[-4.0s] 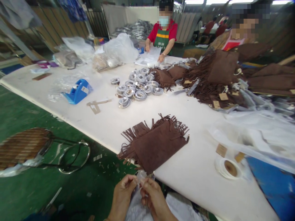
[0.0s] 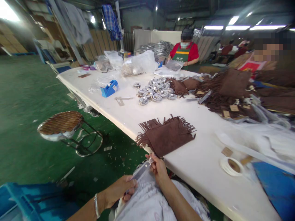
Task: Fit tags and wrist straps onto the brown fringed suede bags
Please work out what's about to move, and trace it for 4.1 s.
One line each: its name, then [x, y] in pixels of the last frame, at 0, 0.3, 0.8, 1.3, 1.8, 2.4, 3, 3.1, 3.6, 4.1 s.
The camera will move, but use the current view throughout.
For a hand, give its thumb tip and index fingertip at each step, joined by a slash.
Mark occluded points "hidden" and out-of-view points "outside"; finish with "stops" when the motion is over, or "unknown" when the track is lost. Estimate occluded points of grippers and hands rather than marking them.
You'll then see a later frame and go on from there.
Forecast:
grey plastic-wrapped strap with metal clasp: [140, 173] [140, 172] [138, 175] [136, 175] [136, 180] [136, 173] [137, 172] [137, 171] [134, 176] [137, 173]
left hand: [137, 180]/[136, 187] [136, 179]/[135, 189] [133, 182]/[132, 193] [128, 184]/[131, 187] [126, 192]/[134, 185] [128, 180]/[127, 186] [129, 178]/[127, 185] [129, 177]/[127, 184] [129, 180]/[128, 189] [131, 180]/[128, 189]
right hand: [152, 154]/[151, 157] [158, 151]/[153, 154] [160, 152]/[156, 156] unknown

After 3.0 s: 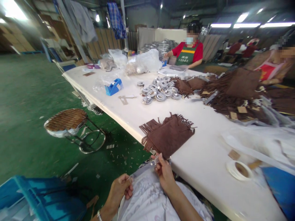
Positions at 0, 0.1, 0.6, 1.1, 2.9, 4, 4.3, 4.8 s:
grey plastic-wrapped strap with metal clasp: [142, 171] [141, 170] [138, 175] [142, 172] [157, 159] [153, 162] stops
left hand: [133, 176]/[131, 183] [134, 176]/[132, 182] [133, 179]/[133, 187] [136, 179]/[132, 187] [160, 161]/[161, 159] [154, 166]/[152, 168] stops
right hand: [160, 155]/[158, 156] [155, 158]/[153, 160] [143, 167]/[142, 167] [139, 169]/[136, 176] [168, 144]/[165, 142] stops

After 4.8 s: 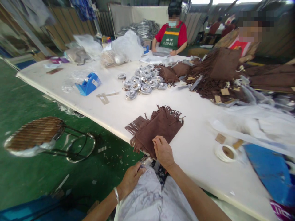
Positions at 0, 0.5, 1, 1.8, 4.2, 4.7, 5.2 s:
grey plastic-wrapped strap with metal clasp: [142, 164] [138, 178] [130, 187] [134, 177] hidden hidden [139, 175]
left hand: [144, 169]/[144, 171] [138, 161]/[137, 164] [141, 166]/[144, 175] [143, 174]/[143, 175] unknown
right hand: [156, 144]/[153, 141] [157, 145]/[153, 142] [157, 146]/[153, 142] [157, 146]/[153, 142] outside outside [239, 184]/[234, 184]

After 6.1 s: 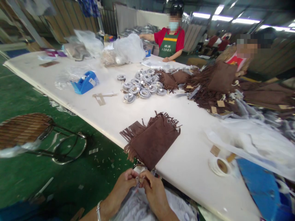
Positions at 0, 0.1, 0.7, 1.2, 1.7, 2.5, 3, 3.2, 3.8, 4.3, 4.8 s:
grey plastic-wrapped strap with metal clasp: [137, 182] [138, 179] [138, 176] [141, 177] [141, 181] [142, 180] [140, 178] [141, 178] [142, 183] [133, 192] [135, 193]
left hand: [139, 181]/[140, 179] [139, 182]/[140, 179] [141, 176]/[139, 181] [142, 177]/[139, 182] [140, 182]/[140, 181] [141, 177]/[141, 182] [137, 174]/[137, 179] [138, 176]/[139, 180] [140, 177]/[140, 182] [142, 179]/[140, 180] [142, 187]/[144, 185]
right hand: [145, 180]/[140, 182] [145, 179]/[141, 182] [146, 180]/[143, 175] [151, 175]/[150, 179] [145, 181]/[146, 188] [144, 183]/[143, 186] [151, 189]/[151, 191] [146, 187]/[145, 185] [143, 183]/[144, 190] [143, 181]/[144, 186] [143, 181]/[143, 185]

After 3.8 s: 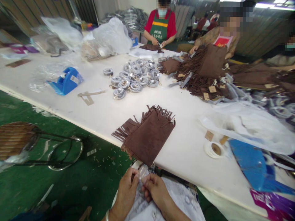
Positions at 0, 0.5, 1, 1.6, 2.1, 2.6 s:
grey plastic-wrapped strap with metal clasp: [141, 179] [133, 189] [135, 190] [132, 190] [124, 193] [118, 195]
left hand: [138, 174]/[140, 177] [141, 175]/[140, 176] [142, 183]/[144, 180] [140, 173]/[138, 180] [137, 176]/[136, 180] [134, 177]/[134, 182]
right hand: [142, 179]/[144, 184] [142, 176]/[144, 181] [142, 177]/[143, 180] [142, 174]/[144, 179] [138, 176]/[137, 177] [134, 173]/[134, 174]

